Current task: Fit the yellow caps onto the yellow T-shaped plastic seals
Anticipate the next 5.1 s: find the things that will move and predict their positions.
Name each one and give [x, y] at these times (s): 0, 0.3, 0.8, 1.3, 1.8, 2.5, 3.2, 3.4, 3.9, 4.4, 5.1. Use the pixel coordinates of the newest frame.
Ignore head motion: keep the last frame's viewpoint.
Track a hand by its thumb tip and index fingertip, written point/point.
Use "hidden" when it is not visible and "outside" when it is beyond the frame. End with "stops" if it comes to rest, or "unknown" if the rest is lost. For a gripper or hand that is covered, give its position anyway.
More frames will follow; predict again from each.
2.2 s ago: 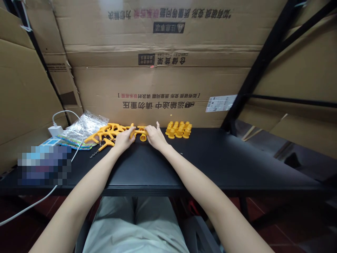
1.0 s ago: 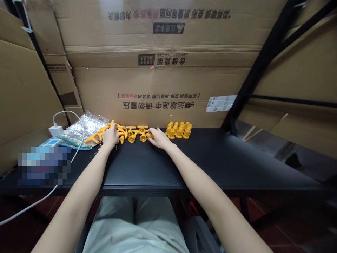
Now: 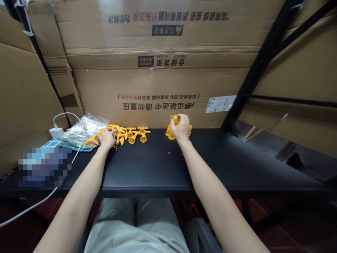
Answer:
yellow plastic cap: [175, 120] [200, 131] [194, 134] stops
yellow plastic cap: [143, 139] [143, 139] [143, 139] [143, 139] [143, 139] [150, 136] [143, 134] stops
yellow T-shaped corkscrew: [144, 131] [144, 131] [144, 131] [144, 131] [144, 131] [146, 132] [132, 131] [131, 132] [132, 134] stops
left hand: [113, 138]/[117, 131] [113, 137]/[117, 131] [117, 134]/[117, 130] [116, 133]/[118, 129] [115, 134]/[118, 131] [118, 134]/[120, 130] [132, 135]/[134, 126] [130, 134]/[131, 128] [133, 137]/[134, 130] stops
right hand: [173, 120]/[175, 118] [197, 131]/[201, 130] [194, 134]/[195, 131] [192, 133]/[196, 125] [150, 134]/[145, 129] [150, 140]/[151, 137] [145, 135]/[138, 131] [144, 136]/[140, 130] [144, 136]/[142, 132] [146, 135]/[143, 133] [143, 137]/[143, 134]

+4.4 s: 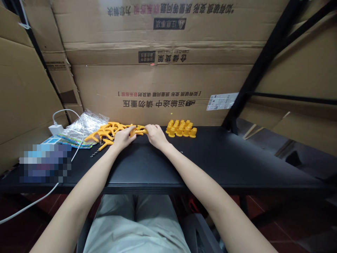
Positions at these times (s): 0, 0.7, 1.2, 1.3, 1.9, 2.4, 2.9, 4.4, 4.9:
yellow plastic cap: [145, 131] [145, 133] [144, 132] [144, 132] [145, 132] [146, 134] [149, 131] [176, 128] [179, 133]
yellow T-shaped corkscrew: [133, 131] [133, 132] [133, 132] [133, 132] [132, 134] [132, 135] [123, 126] hidden hidden
left hand: [134, 134]/[135, 127] [134, 135]/[135, 128] [134, 135]/[135, 128] [134, 134]/[135, 128] [134, 137]/[134, 132] [133, 138]/[134, 132] [126, 130]/[126, 126] [117, 133]/[115, 128] [118, 130]/[118, 129]
right hand: [147, 132]/[144, 130] [144, 135]/[143, 131] [144, 133]/[144, 132] [145, 133]/[144, 132] [145, 133]/[144, 132] [145, 137]/[142, 134] [148, 134]/[148, 131] [176, 131]/[176, 127] [179, 132]/[180, 126]

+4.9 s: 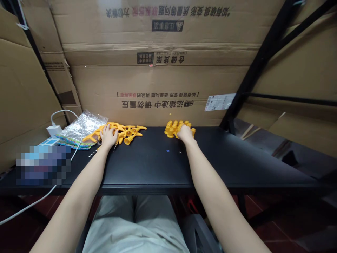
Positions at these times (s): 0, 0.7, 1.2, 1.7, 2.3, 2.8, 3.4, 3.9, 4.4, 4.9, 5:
yellow plastic cap: [127, 141] [129, 139] [135, 135] [147, 139] [148, 135] [142, 133] [143, 133] stops
yellow T-shaped corkscrew: [136, 134] [136, 134] [135, 129] [139, 128] [138, 130] [132, 130] [132, 130] [131, 131] [131, 131] [124, 125] [121, 124]
left hand: [117, 130]/[117, 130] [133, 140]/[129, 140] [138, 137]/[135, 134] [142, 142]/[146, 134] [132, 135]/[131, 123] [132, 133]/[135, 127] [133, 134]/[135, 127] [133, 135]/[135, 127] [132, 134]/[135, 127] [126, 130]/[130, 125] [123, 129]/[127, 125]
right hand: [178, 133]/[178, 127] [175, 130]/[175, 126] [141, 134]/[141, 141] [143, 131]/[142, 133] [145, 137]/[145, 134] [141, 136]/[141, 133] stops

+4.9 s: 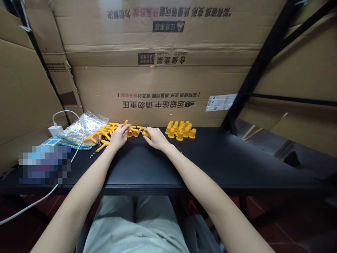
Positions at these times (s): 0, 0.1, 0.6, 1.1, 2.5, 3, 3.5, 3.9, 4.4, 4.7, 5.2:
yellow plastic cap: [146, 134] [146, 134] [146, 136] [146, 136] [187, 137] stops
yellow T-shaped corkscrew: [125, 125] [121, 125] [109, 123] [109, 126] hidden hidden hidden hidden hidden hidden hidden
yellow plastic cap: [136, 134] [136, 134] [136, 134] [136, 134] [136, 134] [136, 134] [136, 134] [139, 133] [150, 135] [151, 130] [141, 129]
yellow T-shaped corkscrew: [140, 128] [140, 128] [140, 128] [140, 128] [140, 128] [140, 128] [140, 128] [141, 129] [144, 132] [143, 125] [130, 127]
left hand: [127, 130]/[131, 125] [124, 129]/[128, 125] [112, 129]/[116, 125] [114, 130]/[115, 126] [118, 132]/[119, 130] [120, 136]/[123, 134] [121, 134]/[122, 135] [123, 132]/[122, 134] [119, 130]/[120, 131] [127, 131]/[130, 127] [130, 131]/[131, 124]
right hand: [144, 136]/[143, 133] [144, 137]/[142, 134] [143, 138]/[142, 135] [143, 139]/[141, 135] [185, 133]/[187, 131] [179, 125]/[179, 123] [141, 138]/[138, 132] [137, 135]/[137, 133] [149, 137]/[150, 135] [150, 132]/[150, 129] [139, 132]/[138, 129]

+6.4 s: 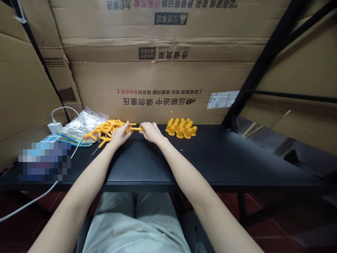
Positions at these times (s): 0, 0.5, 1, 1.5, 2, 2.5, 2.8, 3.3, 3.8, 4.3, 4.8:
yellow plastic cap: [142, 129] [142, 128] [142, 129] [142, 131] [143, 132] [148, 128] [165, 117] [199, 126] [196, 130] [195, 134] [195, 134]
yellow T-shaped corkscrew: [129, 128] [130, 130] [129, 129] [113, 119] [112, 122] hidden hidden hidden hidden hidden hidden
yellow plastic cap: [130, 131] [130, 131] [130, 131] [130, 131] [130, 131] [130, 131] [130, 131] [130, 131] [130, 131] [130, 131] [139, 133]
left hand: [130, 132]/[131, 126] [131, 132]/[131, 129] [128, 132]/[129, 128] [114, 126]/[117, 120] [114, 131]/[117, 124] [119, 130]/[118, 124] [121, 130]/[119, 124] [121, 131]/[121, 124] [122, 133]/[123, 127] [127, 132]/[130, 131] [132, 138]/[141, 133]
right hand: [141, 131]/[140, 129] [144, 128]/[139, 126] [143, 132]/[140, 129] [142, 134]/[140, 131] [142, 134]/[141, 132] [148, 130]/[148, 128] [163, 118]/[165, 115] [200, 124]/[203, 122] [196, 127]/[198, 124] [156, 127]/[152, 125] [145, 138]/[141, 133]

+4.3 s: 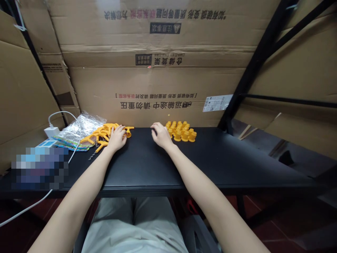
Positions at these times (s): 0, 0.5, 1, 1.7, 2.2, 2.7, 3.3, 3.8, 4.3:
yellow plastic cap: [128, 134] [136, 136] [146, 138] [144, 134] [145, 136] [145, 133] [144, 135] stops
yellow T-shaped corkscrew: [128, 128] [132, 130] [136, 133] [128, 131] [131, 134] [131, 134] [130, 133] [130, 133] [129, 135]
left hand: [125, 136]/[128, 134] [130, 141]/[138, 136] [128, 140]/[134, 135] [128, 134]/[129, 127] [131, 137]/[132, 129] [132, 137]/[133, 130] [131, 136]/[133, 128] [130, 136]/[131, 125] [131, 140]/[131, 134]
right hand: [153, 130]/[150, 129] [143, 141]/[139, 137] [143, 141]/[146, 140] [146, 138]/[142, 133] [145, 139]/[144, 136] [148, 134]/[145, 134] [144, 137]/[143, 135] stops

